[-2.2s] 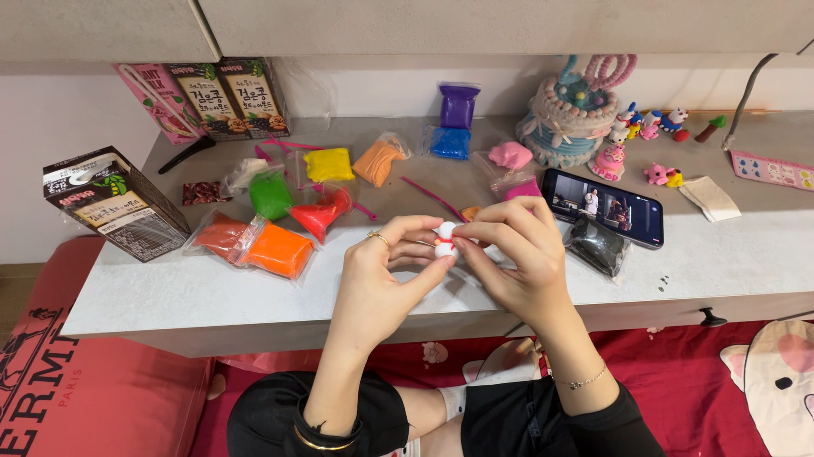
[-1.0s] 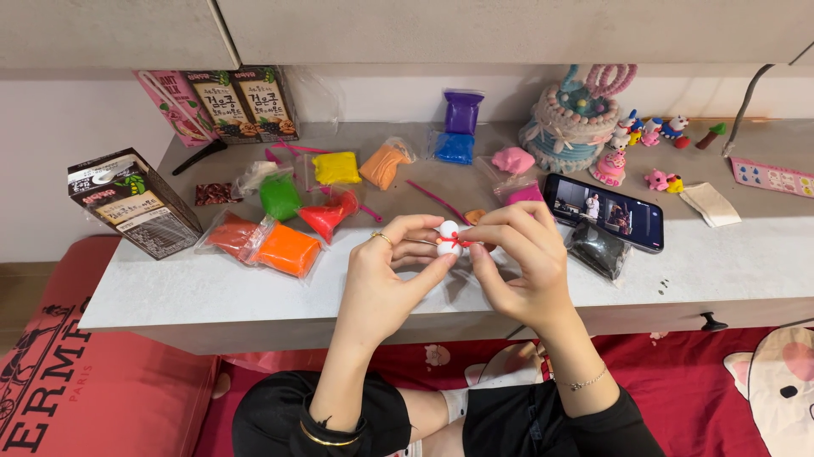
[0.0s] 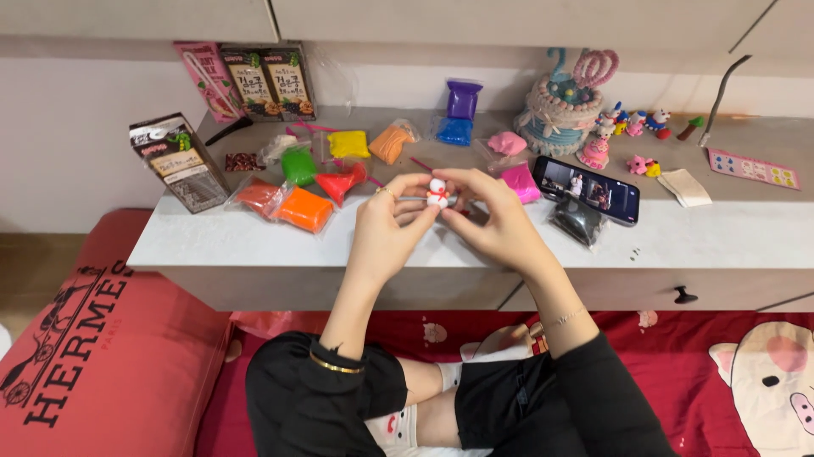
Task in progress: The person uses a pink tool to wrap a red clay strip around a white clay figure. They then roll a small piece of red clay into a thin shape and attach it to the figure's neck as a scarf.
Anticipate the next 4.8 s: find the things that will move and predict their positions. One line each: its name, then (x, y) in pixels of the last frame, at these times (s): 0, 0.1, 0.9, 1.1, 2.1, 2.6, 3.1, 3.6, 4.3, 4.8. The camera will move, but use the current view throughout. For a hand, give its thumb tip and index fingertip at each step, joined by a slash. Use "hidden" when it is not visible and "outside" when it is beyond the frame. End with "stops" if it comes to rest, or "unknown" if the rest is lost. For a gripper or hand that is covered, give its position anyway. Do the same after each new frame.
left hand: (436, 209)/(428, 178) (438, 210)/(430, 178) (432, 211)/(415, 174) (433, 212)/(417, 176) (423, 210)/(407, 170) (450, 218)/(446, 209) (448, 219)/(445, 216) (449, 218)/(444, 219) (447, 214)/(443, 216) (452, 218)/(451, 220)
right hand: (440, 214)/(433, 176) (439, 214)/(433, 179) (434, 215)/(421, 177) (435, 215)/(421, 177) (458, 218)/(458, 211) (460, 216)/(460, 212) (458, 218)/(453, 213) (459, 218)/(456, 212) (463, 218)/(461, 210) (461, 214)/(457, 215)

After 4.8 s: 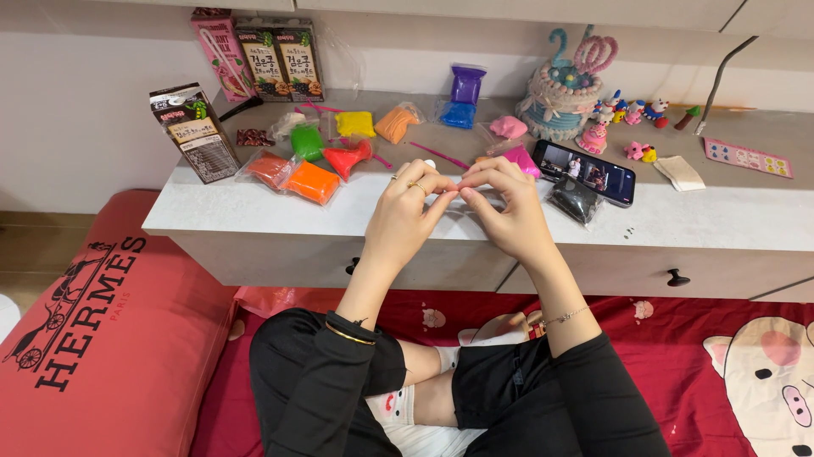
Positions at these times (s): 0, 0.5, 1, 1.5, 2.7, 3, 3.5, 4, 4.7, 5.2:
right hand: (461, 189)/(458, 190) (466, 196)/(464, 195) (471, 190)/(472, 193) (474, 185)/(473, 188) (482, 178)/(485, 180) (475, 179)/(480, 189) (466, 192)/(469, 191) (463, 194)/(469, 194) (463, 189)/(471, 193) (468, 196)/(471, 192)

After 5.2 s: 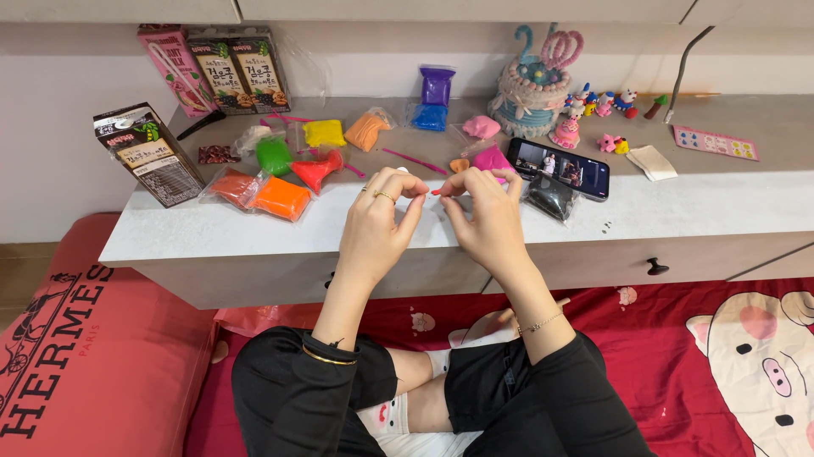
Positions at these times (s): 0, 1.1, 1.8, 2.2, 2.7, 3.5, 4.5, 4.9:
left hand: (420, 196)/(424, 194) (415, 192)/(417, 183) (420, 196)/(414, 181) (422, 198)/(416, 182) stops
right hand: (444, 201)/(445, 197) (450, 194)/(444, 179) (447, 194)/(447, 177) (447, 196)/(448, 179) (443, 198)/(446, 183) (445, 199)/(448, 175) (448, 192)/(443, 178) (449, 197)/(443, 182)

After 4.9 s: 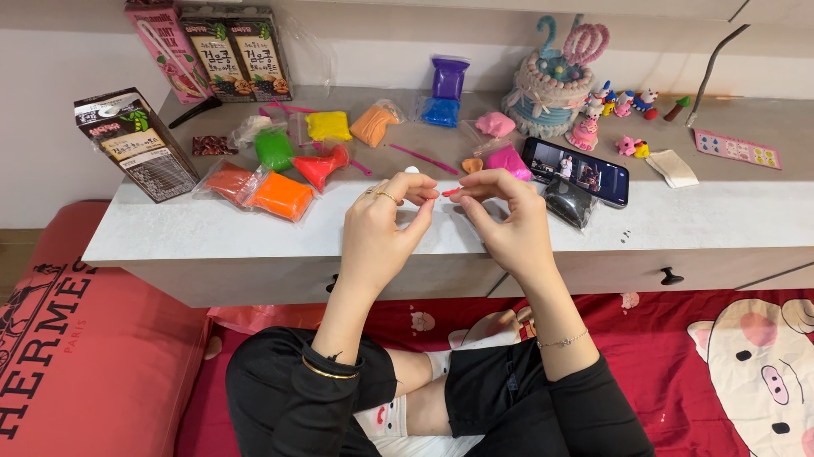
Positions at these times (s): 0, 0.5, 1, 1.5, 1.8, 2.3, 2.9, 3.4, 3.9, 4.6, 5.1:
left hand: (429, 203)/(434, 188) (432, 201)/(436, 190) (440, 209)/(443, 198) (457, 200)/(468, 194) (452, 192)/(472, 187) (449, 188)/(465, 176) (451, 194)/(465, 183) (451, 180)/(465, 171) (454, 189)/(467, 180) (453, 189)/(466, 179) (447, 184)/(461, 181)
right hand: (463, 200)/(457, 184) (478, 189)/(470, 181) (492, 185)/(482, 174) (492, 187)/(484, 178) (493, 186)/(486, 179) (489, 190)/(482, 179) (487, 187)/(479, 179) (490, 187)/(482, 178) (495, 187)/(487, 178) (488, 191)/(484, 178) (490, 192)/(478, 178)

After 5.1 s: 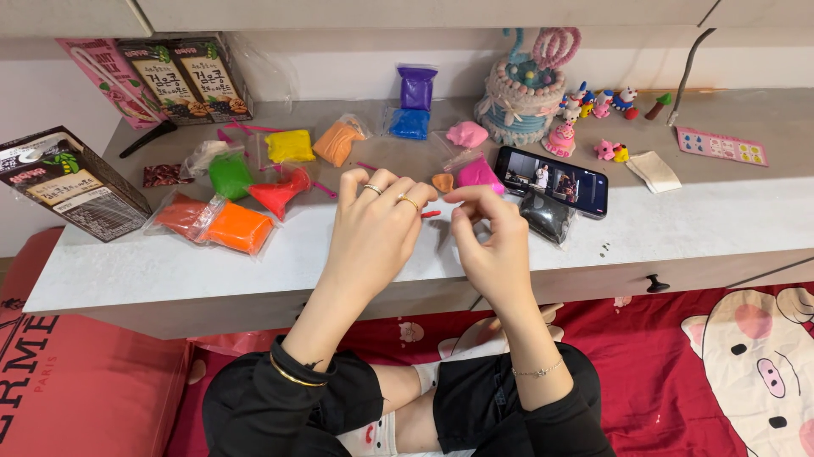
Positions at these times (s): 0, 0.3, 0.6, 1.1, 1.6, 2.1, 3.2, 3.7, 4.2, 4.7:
left hand: (414, 207)/(428, 203) (420, 207)/(429, 197) (418, 204)/(426, 194) (428, 207)/(421, 206) (404, 214)/(400, 215) (351, 208)/(358, 207) (362, 225)/(361, 206) (417, 205)/(431, 201) (419, 207)/(424, 195) (372, 210)/(378, 196)
right hand: (460, 213)/(445, 200) (450, 218)/(431, 202) (449, 220)/(430, 205) (458, 216)/(443, 204) (448, 215)/(438, 205) (440, 210)/(440, 215) (440, 219)/(434, 209) (459, 208)/(450, 200) (463, 209)/(456, 200) (447, 215)/(440, 202)

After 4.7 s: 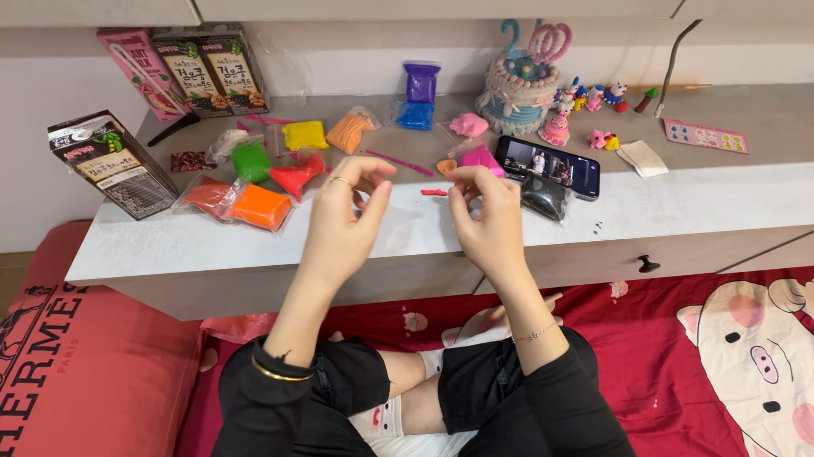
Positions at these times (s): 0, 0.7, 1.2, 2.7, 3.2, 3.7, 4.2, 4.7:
white clay snowman with red scarf: (375, 205) (375, 205) (375, 205) (414, 177) stops
left hand: (386, 185)/(391, 172) (353, 191)/(348, 167) (356, 189)/(348, 166) (375, 169)/(357, 148) (402, 164)/(385, 151) (407, 165)/(388, 154) stops
right hand: (452, 193)/(447, 180) (445, 199)/(438, 178) (427, 205)/(413, 187) (408, 190)/(406, 164) stops

